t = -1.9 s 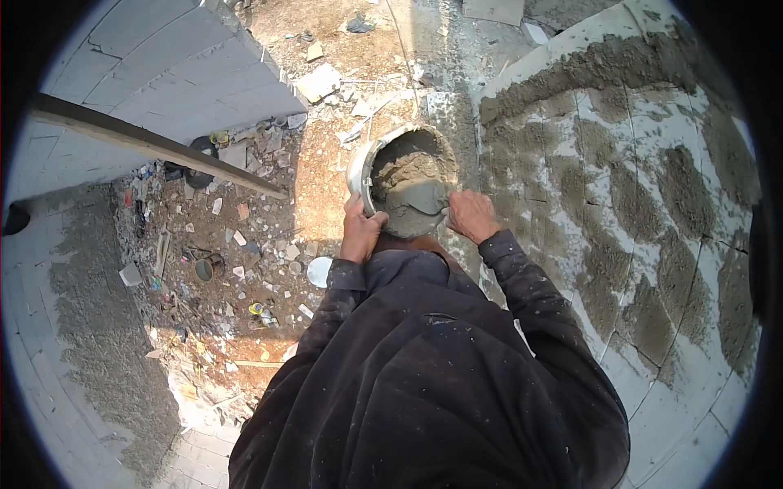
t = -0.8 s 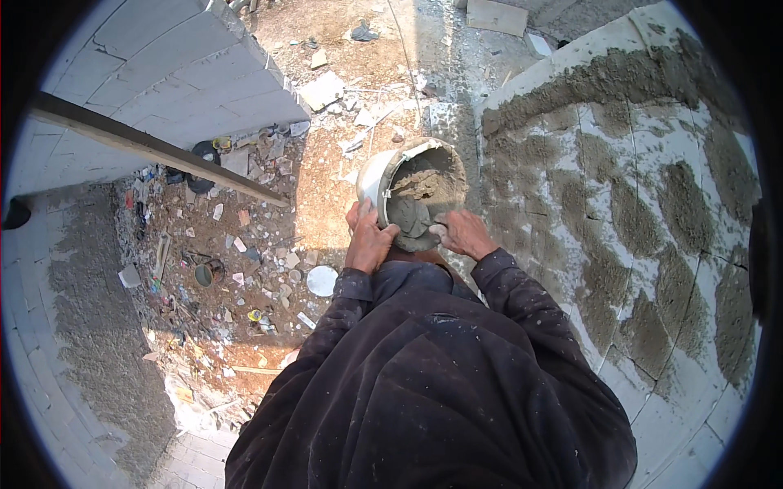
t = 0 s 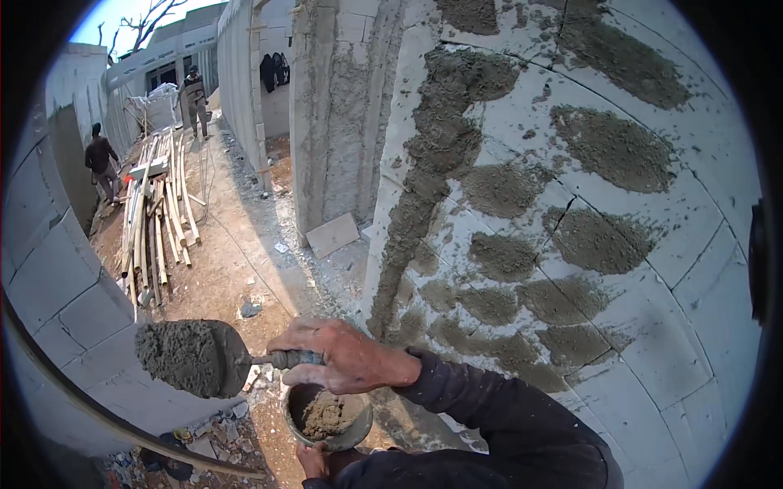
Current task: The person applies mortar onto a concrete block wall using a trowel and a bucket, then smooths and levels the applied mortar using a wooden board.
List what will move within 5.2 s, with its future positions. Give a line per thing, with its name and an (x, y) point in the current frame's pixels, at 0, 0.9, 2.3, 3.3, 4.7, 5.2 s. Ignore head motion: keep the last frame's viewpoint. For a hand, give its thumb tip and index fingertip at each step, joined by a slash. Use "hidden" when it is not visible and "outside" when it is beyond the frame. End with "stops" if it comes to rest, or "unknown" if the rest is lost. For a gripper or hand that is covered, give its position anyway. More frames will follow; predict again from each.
white mortar bucket: (328, 416) (345, 410) (331, 412) (340, 400) (346, 414) (336, 410)
metal masonry trowel: (230, 359) (368, 405) (358, 364) (405, 276) (377, 419) (260, 304)
left hand: (325, 438)/(318, 429) (346, 442)/(336, 431) (327, 442)/(326, 433) (342, 434)/(333, 424) (336, 448)/(326, 436) (332, 432)/(325, 422)
right hand: (299, 380)/(285, 344) (385, 405)/(390, 401) (394, 379)/(389, 356) (436, 307)/(441, 297) (394, 427)/(397, 420) (330, 329)/(321, 286)

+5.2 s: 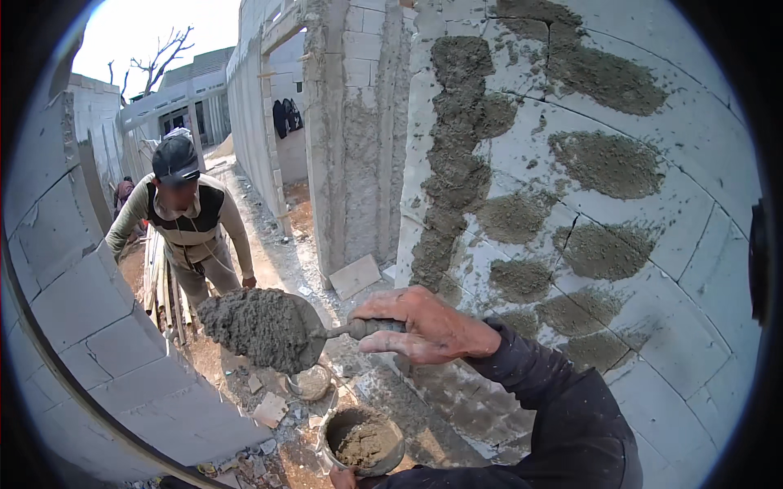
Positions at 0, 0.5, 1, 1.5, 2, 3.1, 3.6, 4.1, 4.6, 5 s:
white mortar bucket: (362, 443) (360, 442) (371, 445) (357, 445) (362, 454) (374, 451) (367, 454) (362, 456) (358, 458) (356, 460)
metal masonry trowel: (303, 331) (522, 46) (388, 454) (385, 446) (378, 444) (385, 458) (387, 454) (369, 464) (363, 464) (377, 465)
left hand: (359, 464)/(352, 455) (350, 467)/(342, 456) (364, 480)/(354, 469) (362, 481)/(350, 471) (369, 481)/(354, 471) (373, 481)/(363, 468) (369, 484)/(356, 473) (365, 486)/(356, 476) (359, 488)/(349, 478) outside/(347, 479)
right hand: (368, 350)/(357, 314) (509, 75)/(523, 72) (404, 452)/(407, 447) (405, 455)/(404, 448) (401, 440)/(405, 437) (403, 449)/(408, 447) (407, 451)/(408, 447) (390, 460)/(392, 454) (382, 462)/(384, 458) (396, 465)/(393, 456)

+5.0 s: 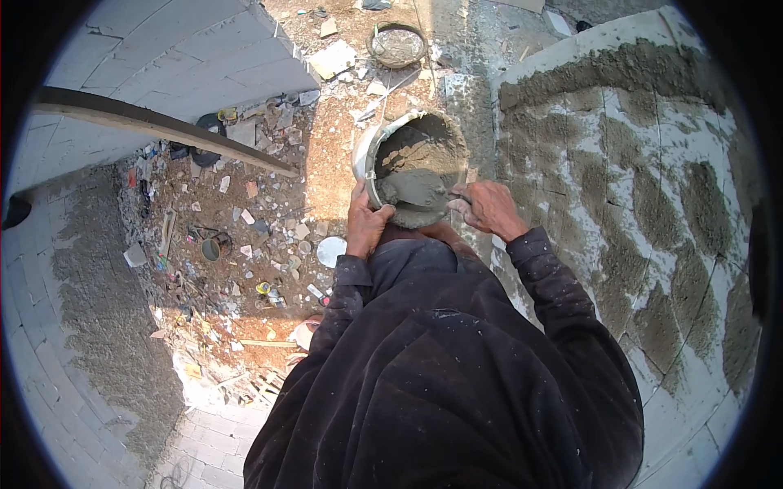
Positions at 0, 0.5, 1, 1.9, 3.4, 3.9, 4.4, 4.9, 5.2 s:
white mortar bucket: (411, 169) (409, 155) (410, 166) (420, 148) (427, 164) (419, 142) (423, 125) (435, 132) (414, 157)
metal masonry trowel: (431, 191) (515, 108) (419, 172) (453, 170) (426, 191) (460, 109) hidden (548, 102) (406, 187)
left hand: (389, 208)/(385, 186) (387, 197)/(381, 177) (394, 211)/(387, 189) (399, 185)/(395, 164) (405, 200)/(399, 178) (402, 176)/(397, 163) (393, 170)/(389, 162) (389, 166)/(384, 151) (398, 200)/(392, 180)
right hand: (451, 206)/(454, 193) (532, 143)/(518, 144) (441, 189)/(445, 183) (480, 198)/(485, 189) (450, 198)/(457, 196) (507, 164)/(515, 129) unknown

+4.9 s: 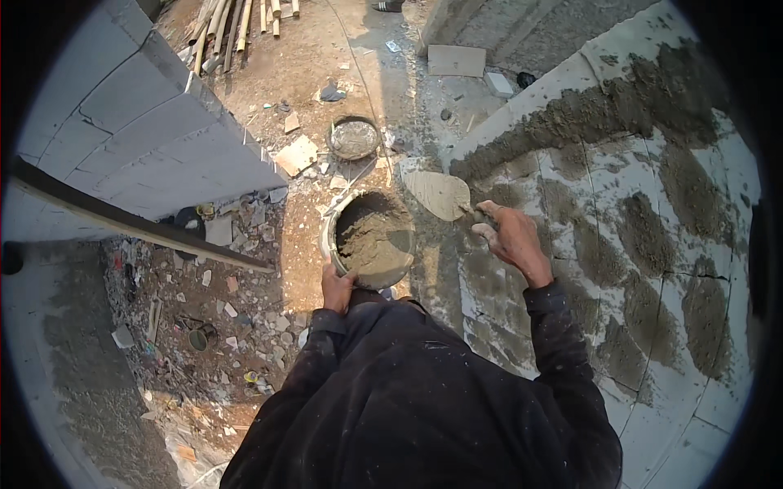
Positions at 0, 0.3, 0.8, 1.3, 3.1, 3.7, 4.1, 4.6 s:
white mortar bucket: (369, 238) (355, 265) (347, 260) (370, 227) (379, 252) (369, 274) (366, 264) (356, 256)
metal masonry trowel: (450, 202) (352, 294) (369, 206) hidden (424, 245) (396, 284) (389, 281) (309, 64)
left hand: (336, 277)/(330, 264) (348, 306)/(341, 289) (337, 283)/(332, 272) (346, 251)/(340, 246) (343, 284)/(339, 268) (358, 307)/(349, 287) (345, 295)/(340, 278) (336, 282)/(332, 270)
right hand: (465, 219)/(473, 205) (378, 299)/(382, 292) (427, 247)/(431, 201) unknown

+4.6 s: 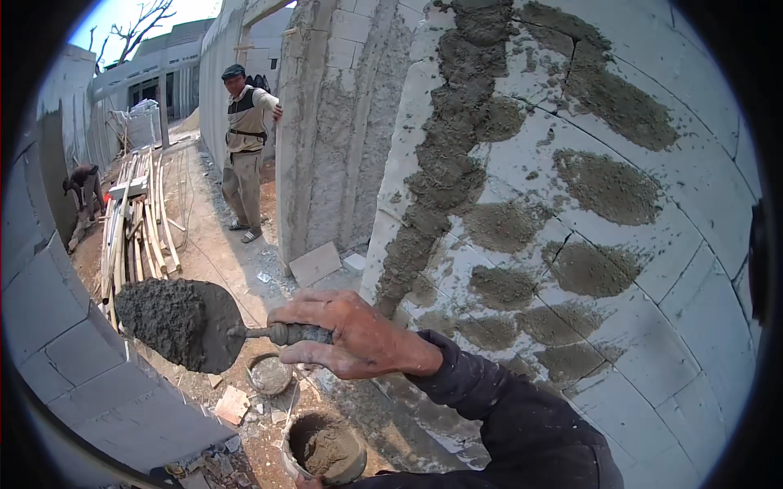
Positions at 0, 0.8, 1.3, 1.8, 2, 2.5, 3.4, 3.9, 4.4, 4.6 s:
white mortar bucket: (324, 449) (330, 446) (335, 451) (329, 421) (319, 399) (319, 429) (347, 435) (351, 439) (335, 434) (332, 411)
metal masonry trowel: (223, 328) (368, 382) (361, 448) (294, 295) outside (486, 27) (373, 416) (367, 443) (315, 354) (267, 176)
left hand: (320, 475)/(312, 468) (334, 476)/(318, 467) (346, 482)/(331, 473) (323, 451)/(320, 448) (315, 434)/(310, 429) (315, 452)/(304, 442) (350, 465)/(340, 450) (352, 468)/(339, 456) (337, 464)/(329, 458) (326, 447)/(321, 446)
right hand: (287, 363)/(273, 318) (398, 393)/(396, 376) (392, 455)/(387, 445) (367, 314)/(344, 267) outside (499, 58)/(509, 58) (392, 421)/(398, 417) (393, 445)/(388, 437) (359, 369)/(349, 343) (357, 200)/(339, 154)

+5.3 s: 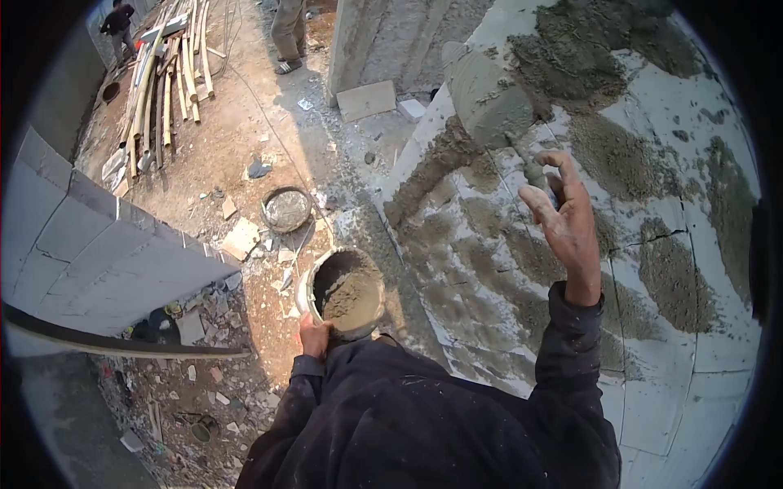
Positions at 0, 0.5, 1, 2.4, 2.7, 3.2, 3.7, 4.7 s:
white mortar bucket: (343, 292) (350, 322) (370, 315) (334, 298) (344, 256) (353, 268) (346, 299) (340, 301)
metal masonry trowel: (504, 122) (370, 315) (387, 346) (354, 253) hidden hidden (372, 279) (364, 309)
left hand: (329, 323)/(324, 312) (341, 359)/(333, 341) (361, 348)/(355, 330) (324, 326)/(317, 321) (331, 301)/(327, 294) (329, 299)/(324, 292) (337, 334)/(333, 320) (320, 335)/(316, 325)
right hand: (525, 179)/(535, 156) (391, 329)/(395, 324) (405, 334)/(405, 326) (398, 281)/(394, 250) unknown

